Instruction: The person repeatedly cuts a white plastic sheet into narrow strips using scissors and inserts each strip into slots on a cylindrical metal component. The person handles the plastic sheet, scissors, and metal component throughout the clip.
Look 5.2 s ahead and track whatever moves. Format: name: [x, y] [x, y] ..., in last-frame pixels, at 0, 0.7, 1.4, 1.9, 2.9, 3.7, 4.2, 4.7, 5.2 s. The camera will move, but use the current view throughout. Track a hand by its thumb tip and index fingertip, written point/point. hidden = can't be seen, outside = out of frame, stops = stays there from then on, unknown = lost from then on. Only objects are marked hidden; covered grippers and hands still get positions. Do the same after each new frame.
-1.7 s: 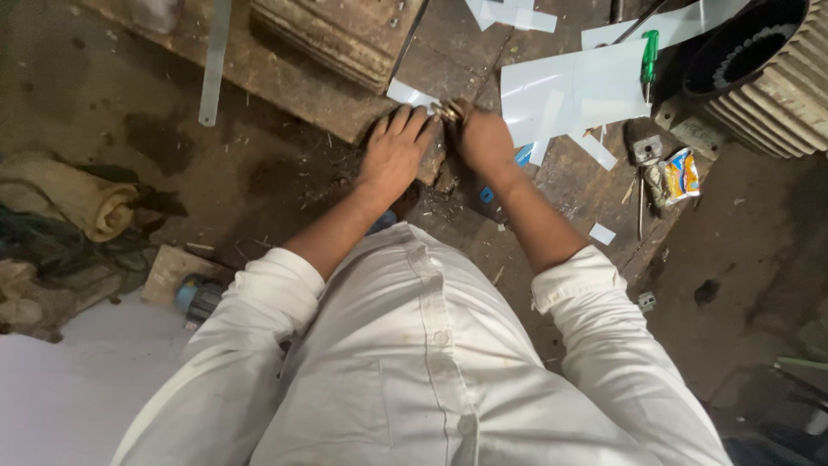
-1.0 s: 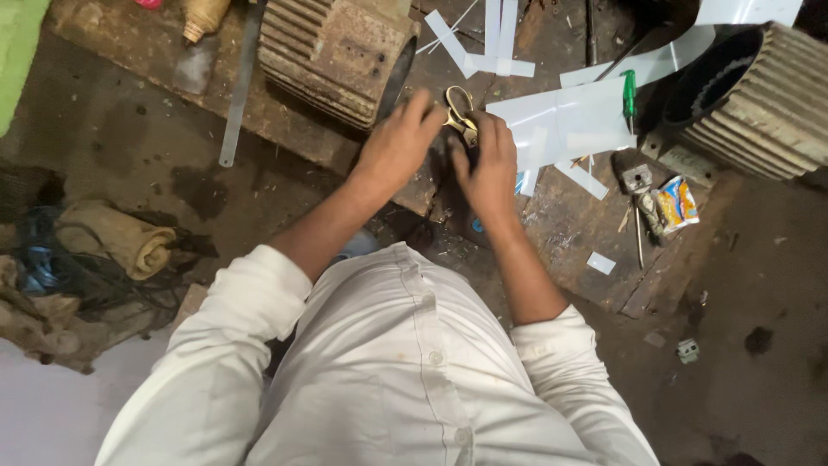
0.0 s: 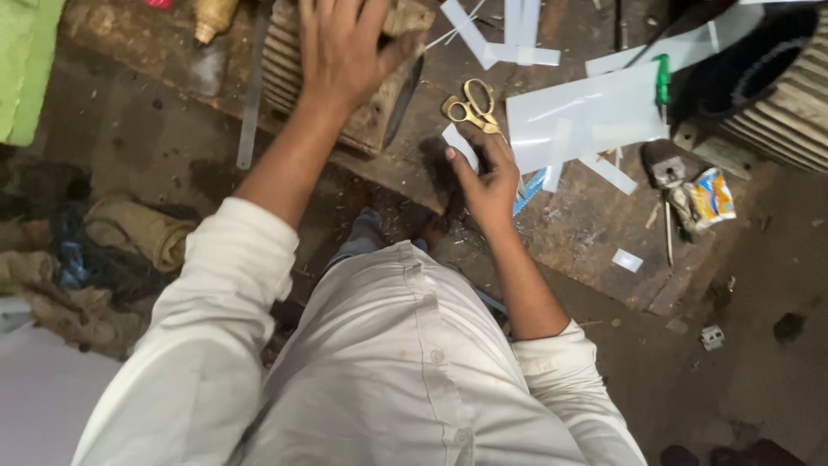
rusty finned motor housing: [337, 80] [326, 103] [325, 99] [331, 102] [354, 101] [352, 102] [359, 100] [265, 55] [312, 103]
narrow white plastic strip: [459, 145] hidden hidden [388, 145] hidden hidden hidden hidden hidden
right hand: [451, 153]/[463, 132] [385, 155]/[389, 144] [384, 161]/[389, 145] [386, 157]/[391, 144] [439, 162]/[434, 148] [458, 166]/[446, 158] [445, 158]/[441, 148] [463, 151]/[453, 139] [430, 160]/[446, 150]

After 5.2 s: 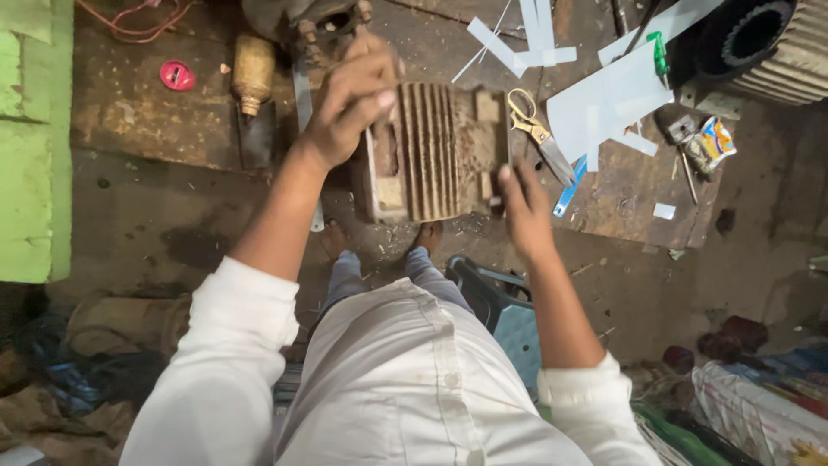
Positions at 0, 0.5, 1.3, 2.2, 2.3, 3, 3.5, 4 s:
rusty finned motor housing: [433, 150] [383, 128] [403, 95] [407, 97] [406, 99] [436, 66] [439, 74] [398, 104]
narrow white plastic strip: [547, 57] [547, 57] [547, 56] hidden hidden hidden hidden [569, 135]
left hand: [391, 110]/[382, 118] [323, 146]/[331, 129] [434, 158]/[408, 138] [406, 144]/[389, 141] [412, 144]/[390, 138] [460, 116]/[446, 86] [455, 120]/[447, 93] [409, 181]/[396, 167]
right hand: [506, 171]/[505, 157] [459, 156]/[471, 132] [544, 59]/[546, 66] [529, 58]/[516, 41] [531, 68]/[514, 45] [531, 70]/[528, 51] [553, 69]/[563, 52] [572, 146]/[593, 122]

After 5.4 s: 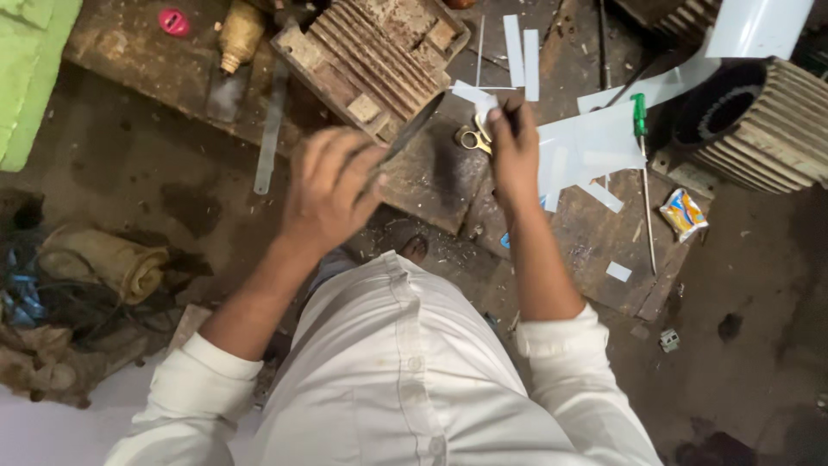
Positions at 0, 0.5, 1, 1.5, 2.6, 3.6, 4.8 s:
gold-handled scissors: [479, 140] [479, 140] [479, 140] [479, 140] [479, 140] [479, 140] [483, 164]
narrow white plastic strip: [486, 116] [475, 203] [440, 243] [420, 239] [413, 230] [420, 231] [428, 162]
left hand: [390, 174]/[383, 141] [476, 202]/[470, 186] [453, 212]/[458, 201] [432, 208]/[428, 197] [406, 235]/[415, 207] [422, 216]/[428, 209] [436, 204]/[445, 186]
right hand: [494, 108]/[494, 104] [493, 197]/[499, 187] [473, 235]/[481, 220] [449, 214]/[452, 206] [424, 233]/[432, 226] [435, 233]/[444, 226] [480, 172]/[496, 145]

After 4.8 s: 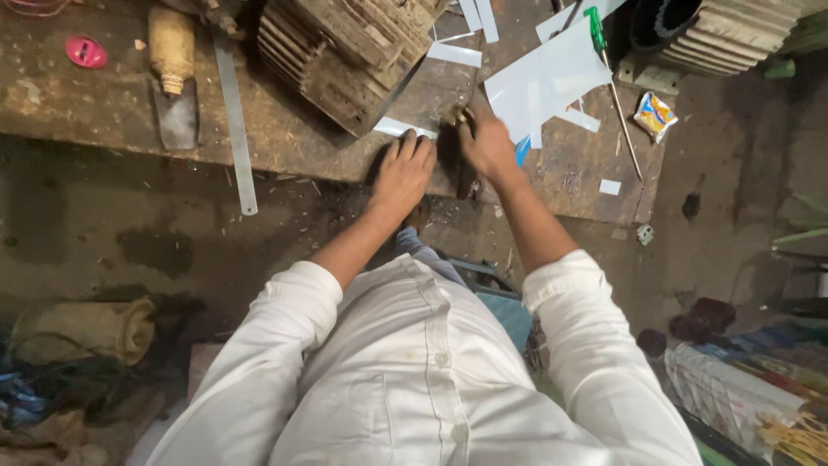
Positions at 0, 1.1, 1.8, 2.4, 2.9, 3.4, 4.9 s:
gold-handled scissors: [461, 116] [474, 130] [502, 145] [448, 149] [449, 153] [478, 104] [488, 118]
narrow white plastic strip: [404, 129] [388, 127] [456, 171] [405, 135] [406, 134] hidden [380, 118]
left hand: [423, 170]/[426, 150] [429, 152]/[444, 140] [454, 135]/[446, 127] [421, 174]/[432, 150] [424, 170]/[430, 152] [424, 141]/[435, 129] [277, 175]/[271, 164]
right hand: [459, 125]/[468, 94] [461, 124]/[464, 123] [468, 139]/[477, 132] [447, 146]/[452, 130] [456, 148]/[449, 133] [468, 124]/[489, 93] [377, 125]/[390, 104]

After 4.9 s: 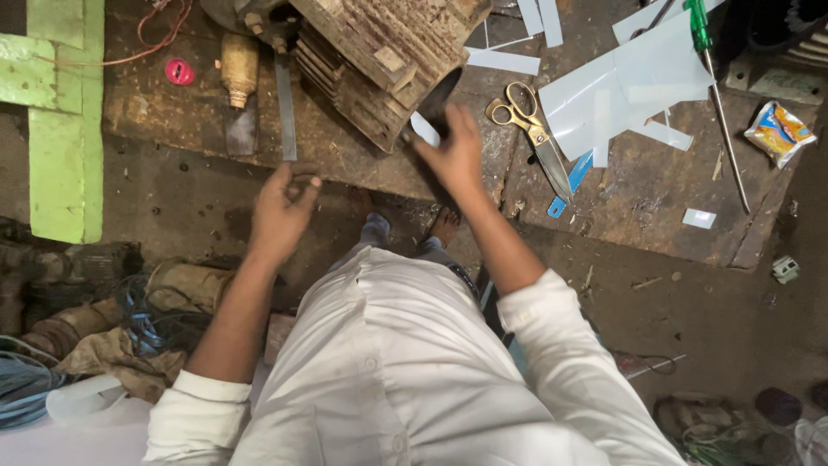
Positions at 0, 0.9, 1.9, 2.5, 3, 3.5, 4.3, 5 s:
narrow white plastic strip: [502, 61] [502, 61] [502, 61] [502, 61] [502, 61] [489, 59] [436, 188] [440, 216]
left hand: [316, 182]/[313, 171] [324, 160]/[317, 148] [317, 70]/[290, 59] [282, 32]/[280, 20] [279, 36]/[283, 19] [293, 72]/[279, 73] [439, 157]/[432, 135] [439, 181]/[442, 169]
right hand: [421, 135]/[435, 114] [419, 133]/[433, 121] [420, 125]/[424, 111] [414, 150]/[416, 121] [412, 159]/[410, 119] [508, 59]/[524, 29] [452, 172]/[466, 151] [462, 209]/[469, 190]

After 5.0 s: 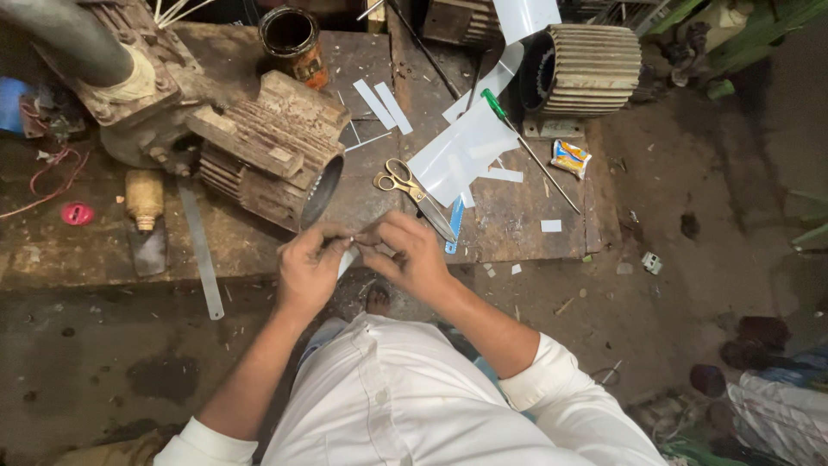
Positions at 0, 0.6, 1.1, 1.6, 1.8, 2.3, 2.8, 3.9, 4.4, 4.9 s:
gold-handled scissors: [417, 193] [417, 193] [417, 193] [417, 193] [417, 193] [417, 193] [417, 193] [399, 224] [398, 220] [414, 201]
narrow white plastic strip: [347, 260] [344, 277] [327, 269] [349, 260] [351, 265] [350, 276] [362, 275] [349, 217] [352, 217] [331, 219]
left hand: [343, 240]/[342, 230] [334, 248]/[331, 240] [341, 273]/[326, 240] [346, 256]/[351, 245] [348, 258]/[348, 249] [352, 254]/[352, 244] [366, 257]/[364, 248] [379, 240]/[381, 222] [377, 248]/[381, 226] [378, 231]/[388, 220]
right hand: [366, 255]/[366, 238] [350, 256]/[351, 245] [351, 267]/[353, 253] [365, 271]/[367, 257] [364, 280]/[367, 263] [366, 259]/[369, 250] [381, 266]/[385, 260] [402, 218]/[399, 205] [392, 220]/[393, 210] [402, 206]/[409, 205]

